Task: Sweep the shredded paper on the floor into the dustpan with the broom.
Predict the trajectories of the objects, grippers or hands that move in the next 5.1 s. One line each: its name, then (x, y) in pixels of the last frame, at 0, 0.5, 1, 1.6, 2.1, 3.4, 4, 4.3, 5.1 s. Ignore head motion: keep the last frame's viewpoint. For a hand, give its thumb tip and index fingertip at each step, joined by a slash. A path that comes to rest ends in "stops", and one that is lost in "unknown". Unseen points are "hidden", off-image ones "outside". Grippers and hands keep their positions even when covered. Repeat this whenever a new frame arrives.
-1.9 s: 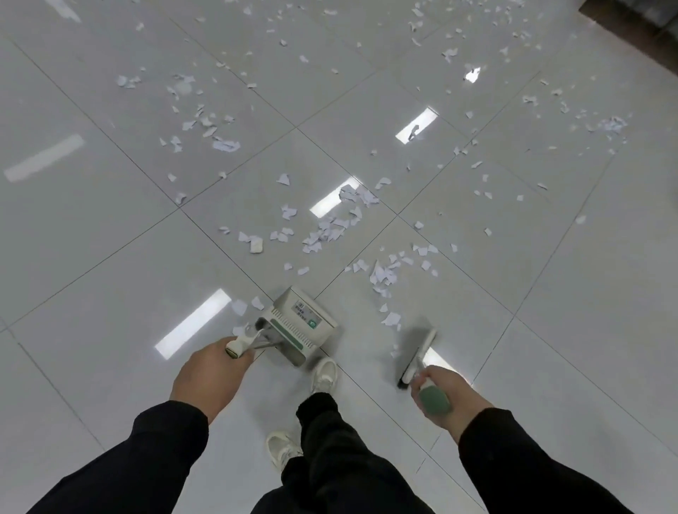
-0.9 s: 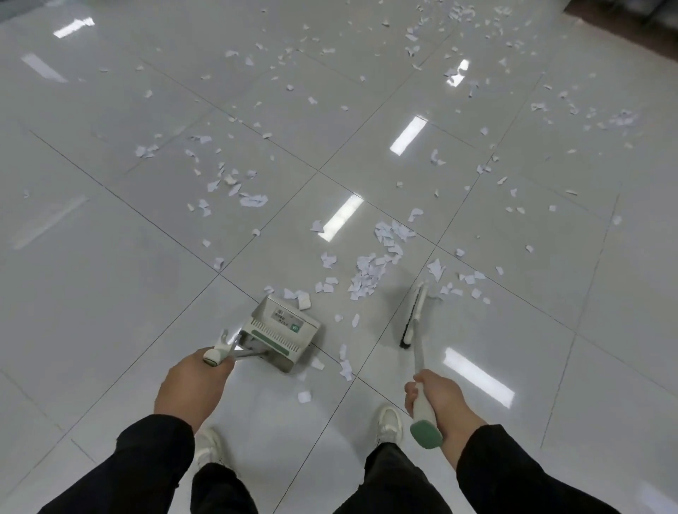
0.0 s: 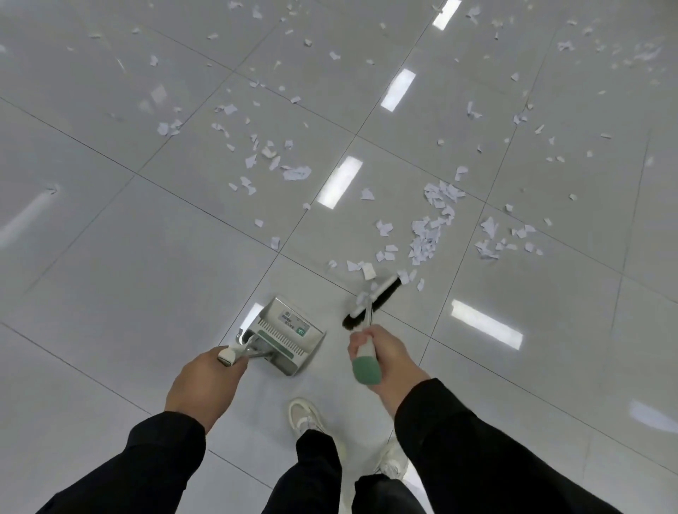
white and green long-handled dustpan: (285, 335) (291, 314) (339, 269) (391, 202) (492, 162) (564, 176) (577, 155) (583, 153) (490, 158)
white broom with green-tipped handle: (369, 317) (413, 292) (451, 283) (457, 160) (600, 204) (609, 137) outside (668, 137) (516, 131)
shredded white paper scraps: (426, 233) (424, 221) (445, 201) (484, 126) (536, 105) (556, 124) (433, 196) stops
left hand: (241, 354)/(233, 376) (256, 335)/(250, 356) (303, 287)/(298, 303) (358, 213)/(354, 226) (465, 162)/(460, 168) (553, 199)/(552, 201) (561, 169)/(564, 177) (568, 168)/(571, 174) (466, 188)/(478, 196)
right hand: (358, 335)/(362, 332) (428, 332)/(427, 327) (446, 289)/(447, 285) (464, 187)/(463, 185) (603, 228)/(594, 232) (618, 157)/(610, 160) outside outside (564, 169)/(558, 170)

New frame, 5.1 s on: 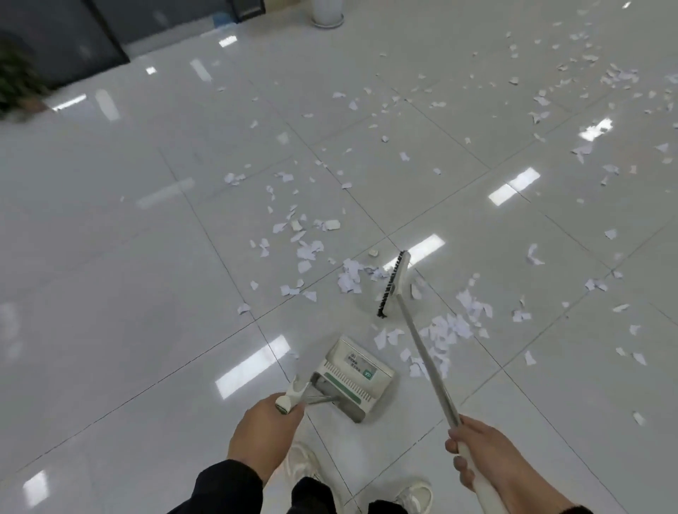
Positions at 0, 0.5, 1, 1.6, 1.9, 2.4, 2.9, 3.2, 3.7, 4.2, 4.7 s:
white and green long-handled dustpan: (353, 378) (140, 407) (167, 398) (290, 429) (334, 437) (390, 352) (302, 282) (194, 260) (170, 212) (221, 151) (115, 123)
white broom with green-tipped handle: (423, 353) (180, 365) (305, 324) (345, 350) (378, 372) (514, 269) (392, 234) (251, 227) (241, 193) (356, 148) (172, 105)
shredded white paper scraps: (443, 332) (443, 332) (359, 302) (442, 315) (442, 315) (493, 295) (442, 272) (442, 272) (442, 272) (367, 168) (237, 76)
left hand: (297, 402)/(294, 424) (80, 475)/(81, 495) (116, 439)/(115, 455) (240, 501)/outside (287, 508)/outside (345, 396)/(349, 416) (249, 314)/(251, 338) (153, 293)/(156, 307) (133, 231)/(132, 242) (184, 152)/(180, 161) (74, 129)/(68, 137)
right hand: (452, 439)/(444, 435) (209, 396)/(206, 397) (329, 347)/(330, 348) (384, 375)/(383, 377) (419, 387)/(422, 389) (546, 286)/(550, 291) (419, 257)/(420, 263) (270, 243)/(270, 246) (263, 206)/(264, 206) (367, 161)/(370, 164) (182, 121)/(182, 123)

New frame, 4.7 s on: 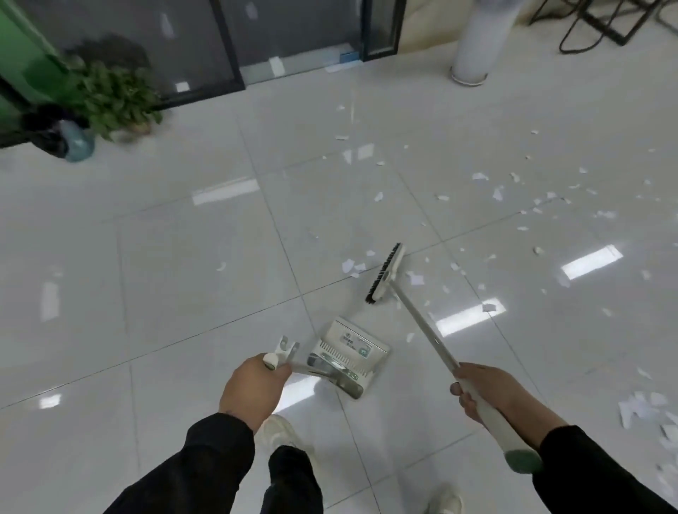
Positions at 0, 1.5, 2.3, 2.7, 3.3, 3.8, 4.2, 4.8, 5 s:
white and green long-handled dustpan: (347, 357) (224, 184) outside outside (38, 311) (133, 367) (263, 403) (462, 324) (526, 301)
white broom with green-tipped handle: (427, 330) (390, 224) (8, 283) (89, 317) (118, 356) (237, 456) (369, 459) (594, 377) outside
shredded white paper scraps: (648, 413) (424, 231) outside outside outside outside outside outside outside
left hand: (289, 362)/(282, 380) (195, 188)/(193, 197) outside outside outside (73, 358)/(58, 372) (196, 395)/(178, 414) (419, 318)/(406, 334) (486, 287)/(468, 308)
right hand: (454, 377)/(452, 379) (392, 249)/(392, 262) (20, 308)/(18, 310) (94, 352)/(89, 355) (98, 426)/(106, 425) outside outside (652, 443)/(649, 441) outside

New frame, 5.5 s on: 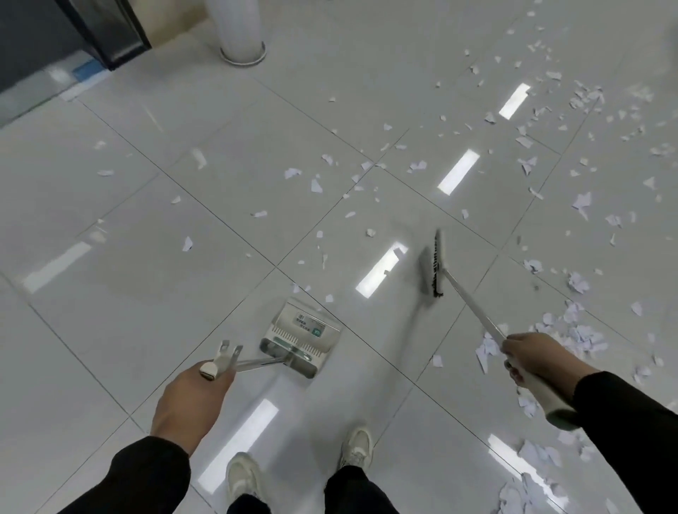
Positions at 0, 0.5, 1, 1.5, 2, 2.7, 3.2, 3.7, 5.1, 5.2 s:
white and green long-handled dustpan: (301, 337) (40, 315) outside outside outside outside outside outside outside outside
white broom with green-tipped handle: (475, 308) (150, 259) outside (3, 155) (74, 125) outside outside outside (74, 12) (67, 9)
shredded white paper scraps: (561, 334) (367, 203) (367, 203) (367, 203) (112, 41) (420, 159) stops
left hand: (233, 355)/(221, 392) outside outside outside outside outside outside outside outside outside
right hand: (513, 357)/(510, 359) (178, 303)/(174, 308) outside (25, 181)/(20, 180) (75, 146)/(68, 148) outside outside outside (76, 34)/(72, 34) (69, 31)/(63, 28)

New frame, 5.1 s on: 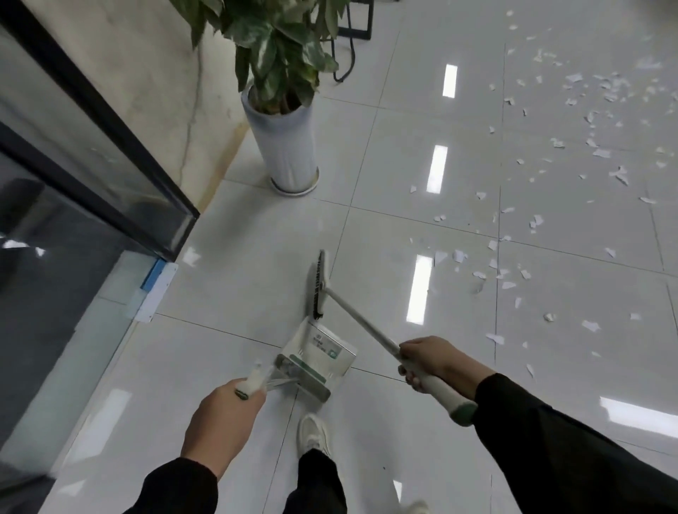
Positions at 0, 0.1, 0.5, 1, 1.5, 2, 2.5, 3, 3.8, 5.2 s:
white and green long-handled dustpan: (316, 358) (294, 346) (305, 290) (411, 209) (444, 125) (435, 95) (482, 98) (519, 143) (583, 114) (594, 67)
white broom with green-tipped handle: (366, 324) (340, 319) (405, 282) (538, 231) (530, 127) (474, 105) (577, 162) (626, 202) (603, 191) (639, 109)
shredded white paper scraps: (546, 212) (546, 212) (546, 212) (558, 212) (604, 155) (604, 155) outside outside outside outside
left hand: (261, 377)/(261, 406) (244, 357)/(241, 386) (264, 309)/(261, 321) (375, 207)/(371, 219) (406, 120)/(400, 130) (406, 87)/(403, 90) (454, 93)/(447, 94) (489, 109)/(480, 110) (570, 84)/(561, 84) (570, 40)/(563, 38)
right hand: (405, 362)/(401, 364) (376, 355)/(374, 357) (440, 314)/(437, 318) (571, 266)/(568, 268) (552, 155)/(550, 155) (482, 124)/(481, 125) (581, 177)/(574, 179) (600, 229)/(589, 232) (590, 191)/(591, 189) (620, 114)/(621, 116)

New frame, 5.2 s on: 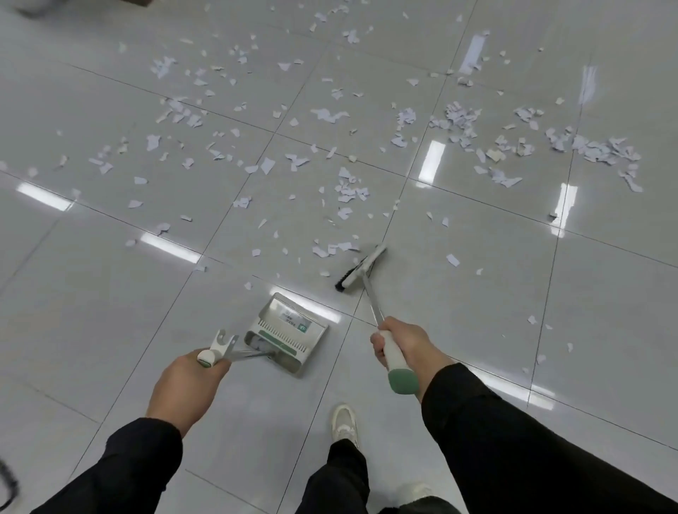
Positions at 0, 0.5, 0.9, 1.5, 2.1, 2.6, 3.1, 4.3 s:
white and green long-handled dustpan: (285, 332) (484, 331) (602, 328) (517, 261) (488, 221) (486, 201) (631, 138) outside
white broom with green-tipped handle: (373, 302) (654, 389) outside (577, 253) (578, 242) (519, 161) outside outside
shredded white paper scraps: (424, 159) (486, 132) (486, 132) (588, 102) (551, 64) (547, 56) (462, 130) (462, 130)
left hand: (224, 361)/(220, 377) (430, 333)/(423, 346) (550, 320)/(547, 334) (475, 266)/(475, 275) (451, 231)/(452, 233) (459, 222)/(462, 226) (602, 142)/(603, 145) outside
right hand: (379, 332)/(381, 332) (677, 482)/(672, 472) outside (561, 285)/(562, 280) (567, 262)/(567, 259) (532, 186)/(539, 182) outside outside

